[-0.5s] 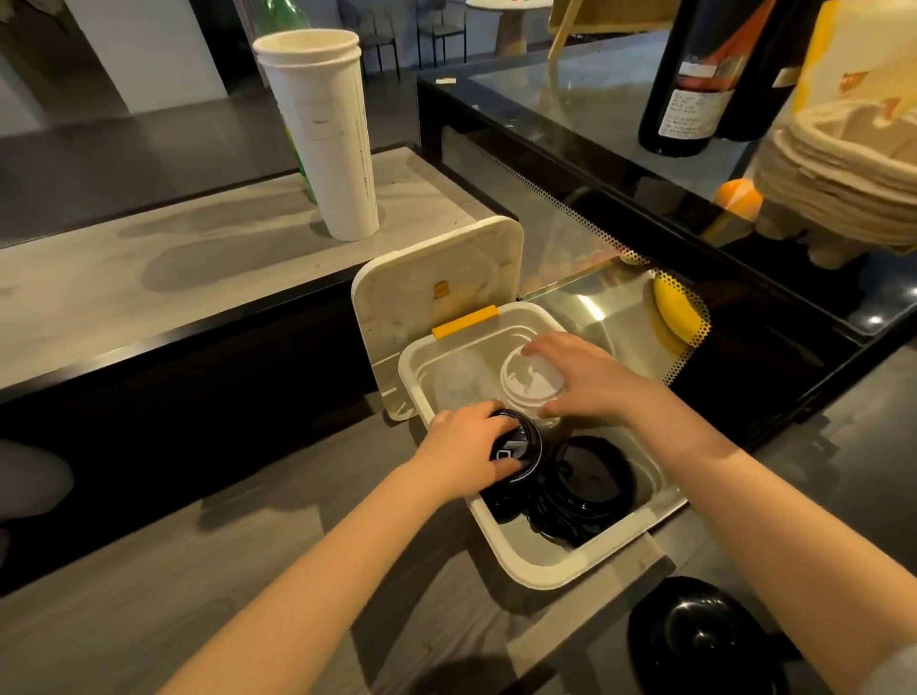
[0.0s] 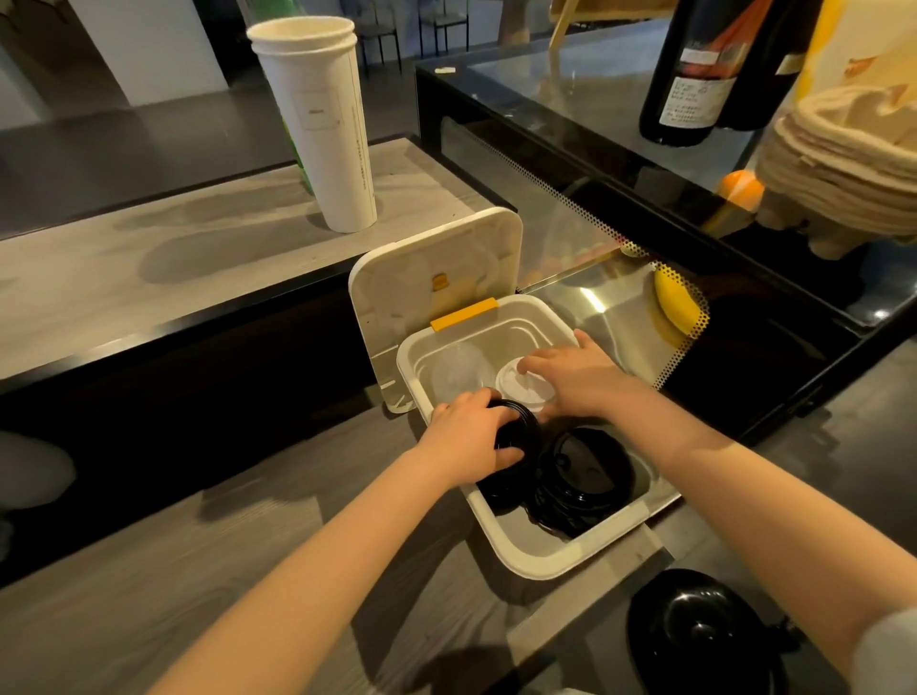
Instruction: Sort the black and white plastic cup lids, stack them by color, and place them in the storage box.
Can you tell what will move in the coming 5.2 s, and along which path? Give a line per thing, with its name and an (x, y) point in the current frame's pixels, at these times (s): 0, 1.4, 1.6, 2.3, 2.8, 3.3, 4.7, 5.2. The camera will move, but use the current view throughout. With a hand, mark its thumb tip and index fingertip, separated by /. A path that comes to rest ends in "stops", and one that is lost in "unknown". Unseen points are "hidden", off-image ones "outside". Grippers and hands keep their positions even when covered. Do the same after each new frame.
white plastic cup lid: (524, 383) hidden hidden hidden hidden (289, 526) hidden hidden
black plastic cup lid: hidden outside outside outside outside outside (446, 410) (495, 393)
white plastic cup lid: hidden outside outside outside outside outside (525, 382) (530, 381)
left hand: (522, 445)/(518, 402) outside outside outside outside outside (471, 440)/(436, 356) (518, 431)/(481, 334)
right hand: (534, 416)/(515, 368) outside outside outside outside outside/(74, 598) (529, 410)/(519, 372) (528, 363)/(520, 345)

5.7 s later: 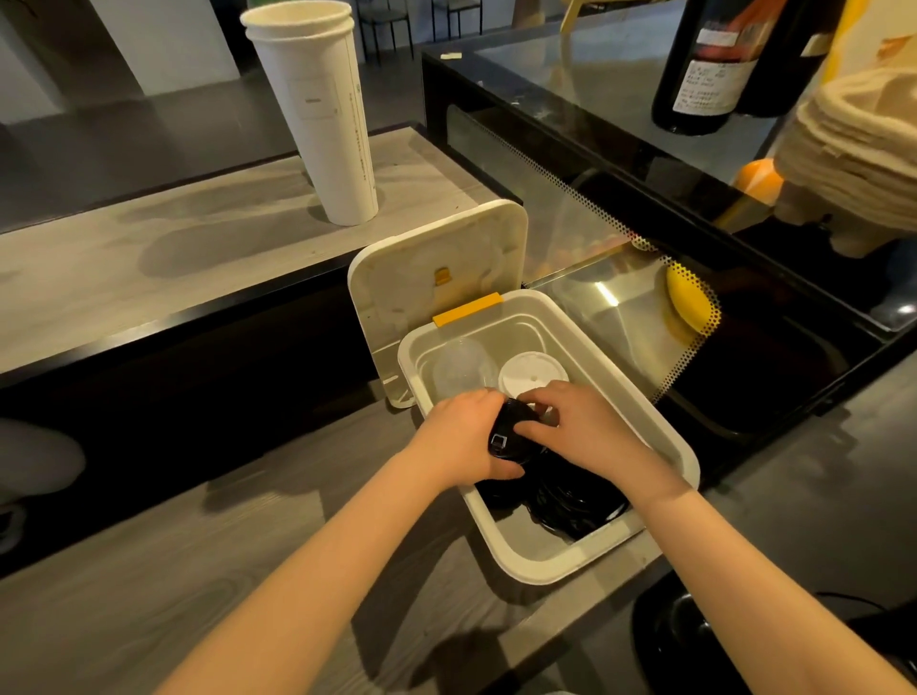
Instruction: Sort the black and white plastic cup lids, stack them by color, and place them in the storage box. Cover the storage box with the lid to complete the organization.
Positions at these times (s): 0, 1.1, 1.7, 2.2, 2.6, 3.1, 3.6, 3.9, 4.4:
white storage box lid with yellow handle: (438, 279) (438, 279) (449, 286) (460, 233) (498, 258) (515, 382) (535, 401) (532, 405) (515, 370)
white plastic storage box: (547, 441) (547, 441) (547, 441) (547, 441) (547, 441) (547, 441) (547, 441) (547, 441) (548, 482)
left hand: (525, 469)/(508, 411) (412, 245)/(388, 219) (408, 252)/(397, 265) (396, 147)/(392, 177) (435, 221)/(437, 212) (523, 507)/(502, 467) (580, 556)/(551, 515) (572, 569)/(562, 518) (555, 507)/(542, 445)
right hand: (513, 423)/(512, 396) (480, 247)/(468, 191) (472, 246)/(464, 243) (480, 147)/(472, 149) (544, 225)/(523, 209) (604, 503)/(599, 450) (639, 529)/(628, 479) (637, 526)/(611, 483) (609, 470)/(583, 434)

